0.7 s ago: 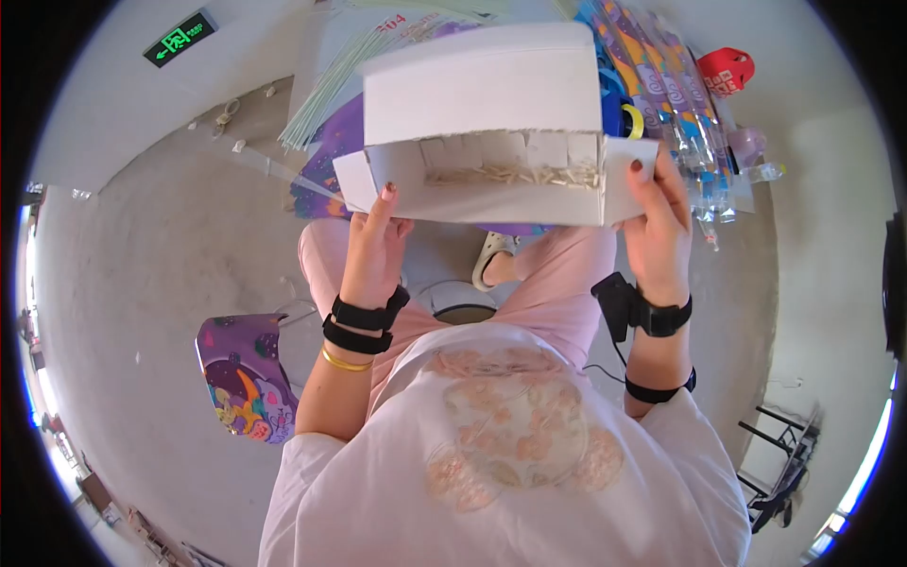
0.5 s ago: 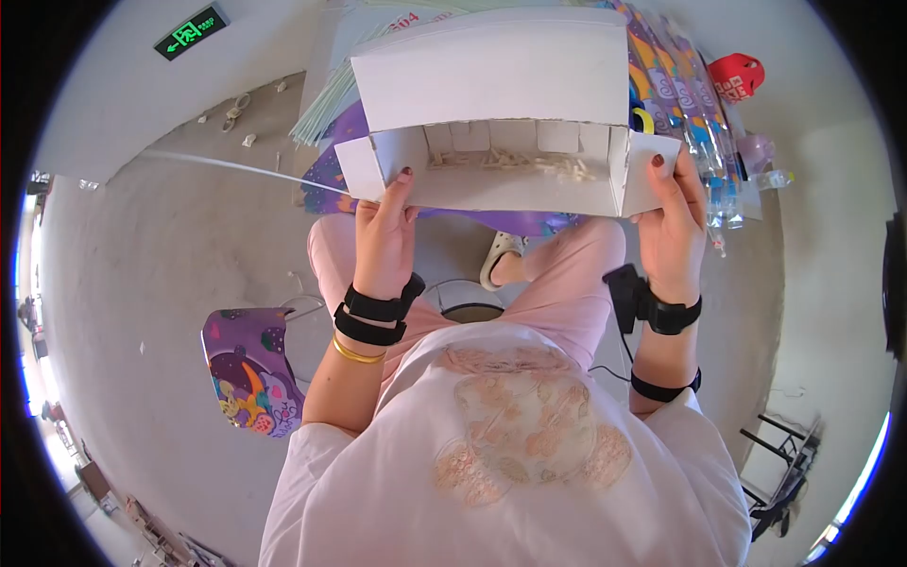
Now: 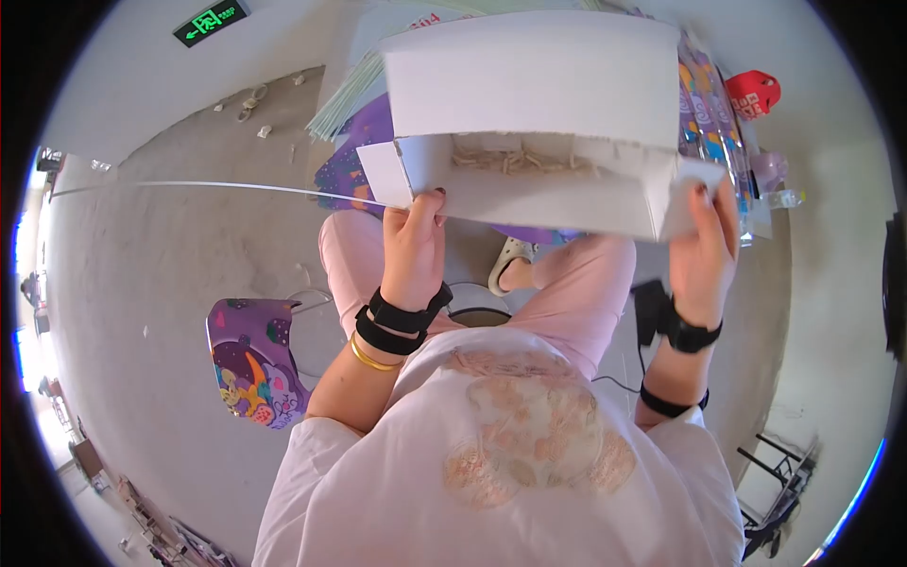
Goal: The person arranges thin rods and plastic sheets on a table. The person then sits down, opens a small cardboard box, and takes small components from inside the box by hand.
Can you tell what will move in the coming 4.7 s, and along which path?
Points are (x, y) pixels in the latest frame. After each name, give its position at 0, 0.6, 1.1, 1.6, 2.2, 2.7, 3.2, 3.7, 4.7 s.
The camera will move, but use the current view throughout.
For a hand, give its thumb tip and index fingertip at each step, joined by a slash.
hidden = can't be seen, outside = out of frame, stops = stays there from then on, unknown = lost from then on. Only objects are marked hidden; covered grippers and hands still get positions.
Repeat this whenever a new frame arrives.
white cardboard box: (536, 142) (552, 131) (549, 126) (540, 120) (491, 105) (478, 101) (514, 137) (516, 148) (521, 150)
thin white rod: (234, 186) (258, 174) (254, 197) (242, 228) (197, 208) (214, 194) (225, 211) (248, 215) (256, 208)
left hand: (440, 193)/(436, 182) (459, 201)/(457, 184) (454, 198)/(465, 160) (424, 189)/(432, 132) (371, 173)/(395, 139) (381, 170)/(393, 155) (416, 212)/(428, 162) (434, 230)/(436, 170) (439, 225)/(444, 170)
right hand: (699, 195)/(697, 157) (715, 170)/(710, 130) (730, 162)/(721, 124) (743, 171)/(736, 132) (670, 157)/(653, 120) (728, 176)/(703, 155) (498, 182)/(481, 163) (436, 198)/(436, 171) (448, 191)/(437, 179)

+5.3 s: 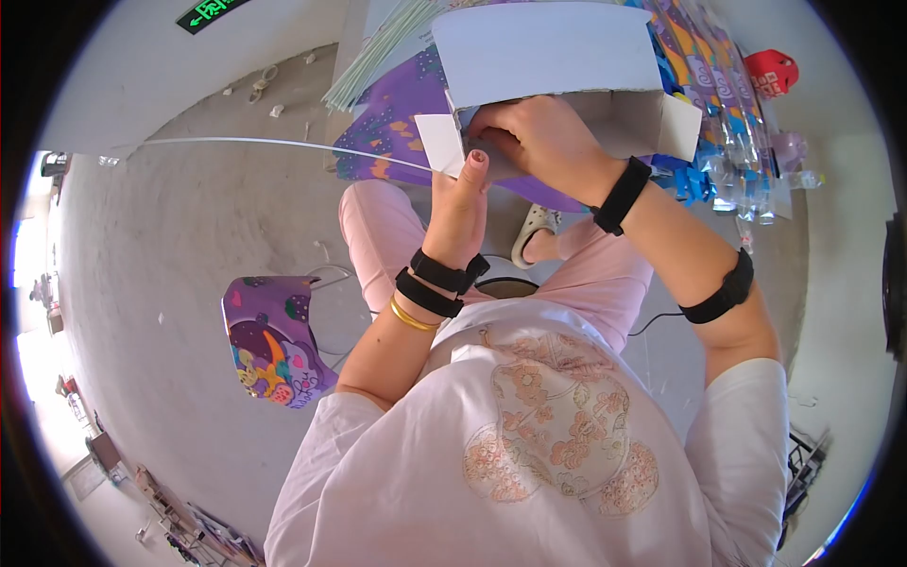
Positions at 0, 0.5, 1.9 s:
white cardboard box: (556, 92) (517, 79) (436, 87)
left hand: (476, 155)/(470, 119) (442, 137)/(457, 123) (377, 104)/(394, 103)
right hand: (494, 139)/(482, 136) (531, 87)/(517, 80) (635, 34)/(633, 34)

